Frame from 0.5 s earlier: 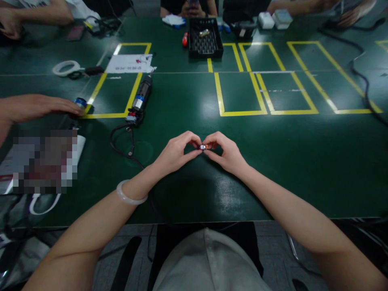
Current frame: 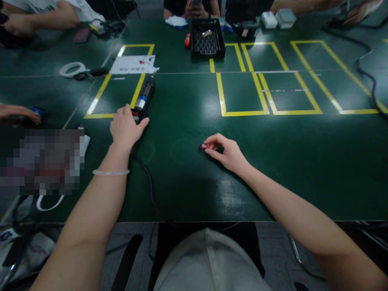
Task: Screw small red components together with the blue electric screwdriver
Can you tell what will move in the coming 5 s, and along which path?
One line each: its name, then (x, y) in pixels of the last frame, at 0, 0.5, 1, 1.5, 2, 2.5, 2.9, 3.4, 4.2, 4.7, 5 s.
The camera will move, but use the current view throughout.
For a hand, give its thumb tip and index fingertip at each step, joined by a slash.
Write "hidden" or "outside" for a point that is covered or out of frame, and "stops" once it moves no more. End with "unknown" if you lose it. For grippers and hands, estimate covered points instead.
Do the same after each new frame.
blue and black electric screwdriver: (144, 98) (161, 104) (206, 123) (213, 124) (212, 124) (211, 123) (193, 111) (152, 96) (149, 96) (152, 96) (159, 97)
small red component: (205, 146) (204, 146) (206, 145) (203, 148) (200, 145) (197, 143) (177, 128) (150, 113) hidden hidden hidden
left hand: (152, 116)/(139, 119) (164, 128)/(156, 117) (195, 150)/(194, 133) (198, 152)/(198, 135) (204, 148)/(198, 134) (199, 145)/(197, 130) (180, 130)/(177, 117) (158, 110)/(145, 104) (153, 109)/(147, 106) (147, 107)/(147, 106) (146, 108)/(148, 104)

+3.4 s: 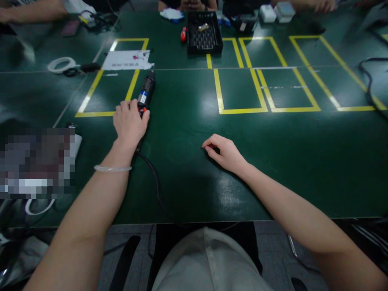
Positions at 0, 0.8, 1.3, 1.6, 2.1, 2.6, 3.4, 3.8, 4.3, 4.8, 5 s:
blue and black electric screwdriver: (145, 93) (142, 93) (146, 93) (153, 94) (156, 93) (156, 93) (156, 93) (156, 93) (156, 95) (187, 109) (204, 119)
small red component: (144, 111) hidden hidden hidden (155, 111) (203, 146) (205, 142) (205, 141) (206, 140) (203, 142) (204, 144)
left hand: (152, 108)/(139, 102) (148, 107)/(142, 104) (141, 105)/(141, 104) (140, 106)/(142, 102) (162, 114)/(156, 111) (207, 150)/(204, 146) (203, 146)/(204, 140) (198, 138)/(198, 136) (153, 118)/(147, 106) (181, 134)/(177, 118) (194, 144)/(192, 126)
right hand: (207, 148)/(204, 150) (206, 149)/(203, 151) (206, 149)/(202, 151) (206, 149)/(202, 151) (206, 150)/(202, 152) (203, 146)/(204, 144) (207, 147)/(206, 143) (207, 147)/(206, 142) (208, 145)/(204, 138) (206, 145)/(205, 143) (206, 147)/(206, 146)

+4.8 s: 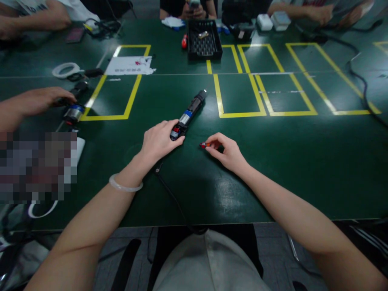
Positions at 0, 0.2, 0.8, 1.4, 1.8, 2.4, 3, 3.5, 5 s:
blue and black electric screwdriver: (189, 114) (205, 123) (212, 127) (212, 128) (213, 127) (211, 125) (181, 106) (166, 99) (164, 98)
small red component: (204, 145) (205, 147) (205, 150) (202, 149) (201, 147) (196, 145) (170, 124) hidden hidden
left hand: (183, 138)/(179, 122) (195, 147)/(193, 130) (200, 153)/(199, 135) (201, 154)/(200, 135) (202, 150)/(199, 137) (197, 147)/(195, 131) (173, 126)/(166, 113) (184, 134)/(185, 122) (166, 113)/(161, 112)
right hand: (207, 149)/(206, 146) (207, 150)/(207, 149) (205, 153)/(206, 153) (206, 152)/(203, 152) (207, 151)/(202, 152) (209, 148)/(205, 150) (208, 151)/(205, 153) stops

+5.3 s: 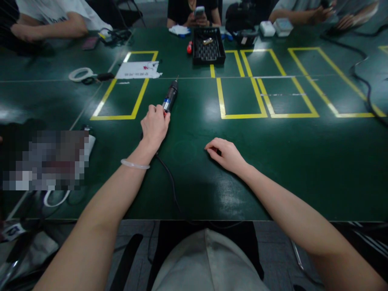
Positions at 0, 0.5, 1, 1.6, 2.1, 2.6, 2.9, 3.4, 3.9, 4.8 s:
blue and black electric screwdriver: (169, 100) (169, 100) (189, 112) (196, 114) (196, 114) (196, 114) (196, 114) (196, 114) (195, 114) (205, 121)
small red component: hidden (160, 113) (173, 123) (194, 133) (204, 149) (207, 145) (208, 146) (209, 147) (211, 141) (208, 144)
left hand: (171, 115)/(165, 113) (165, 113)/(161, 113) (178, 124)/(177, 124) (197, 135)/(196, 130) (210, 157)/(212, 132) (206, 148)/(206, 146) (205, 148)/(206, 145) (207, 148)/(206, 144) (183, 125)/(181, 118) (197, 143)/(194, 128)
right hand: (209, 150)/(206, 153) (209, 151)/(206, 153) (209, 151)/(206, 153) (209, 150)/(206, 152) (206, 149)/(208, 148) (208, 147)/(210, 141) (208, 149)/(208, 143) (209, 151)/(206, 146) (211, 145)/(208, 140) (207, 149)/(208, 146)

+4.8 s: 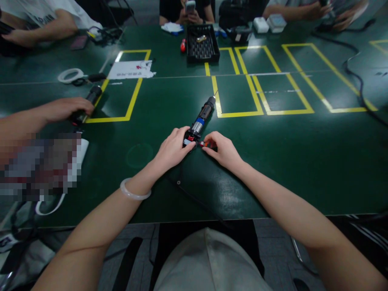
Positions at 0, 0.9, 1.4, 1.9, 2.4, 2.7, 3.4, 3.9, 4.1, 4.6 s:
blue and black electric screwdriver: (201, 120) (203, 123) (192, 119) (148, 104) stops
small red component: (205, 144) (197, 144) (183, 139) (144, 122) (141, 118) (170, 124) (202, 148) stops
left hand: (193, 143)/(190, 128) (201, 148)/(192, 127) (187, 141)/(180, 126) (153, 122)/(142, 113) (146, 119)/(143, 119) (172, 123)/(176, 121) (202, 144)/(204, 138) (204, 150)/(200, 144) (199, 142)/(196, 139) (154, 126)/(145, 118)

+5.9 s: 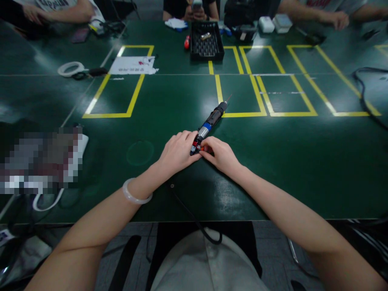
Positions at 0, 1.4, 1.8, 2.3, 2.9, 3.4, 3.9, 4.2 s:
blue and black electric screwdriver: (207, 126) (168, 101) stops
small red component: (202, 148) hidden hidden hidden (158, 117) (194, 133) (205, 147) (205, 145)
left hand: (200, 152)/(198, 134) (166, 122)/(170, 115) (165, 122)/(167, 115) (169, 119)/(167, 112) (163, 117)/(161, 113) (194, 134)/(197, 129) (209, 151)/(207, 144) (207, 148)/(204, 143)
right hand: (202, 152)/(202, 151) (208, 148)/(206, 151) (208, 150)/(205, 152) (208, 150)/(205, 152) (208, 150)/(206, 152) (206, 147)/(205, 146) (205, 147)/(208, 146) (206, 150)/(206, 143)

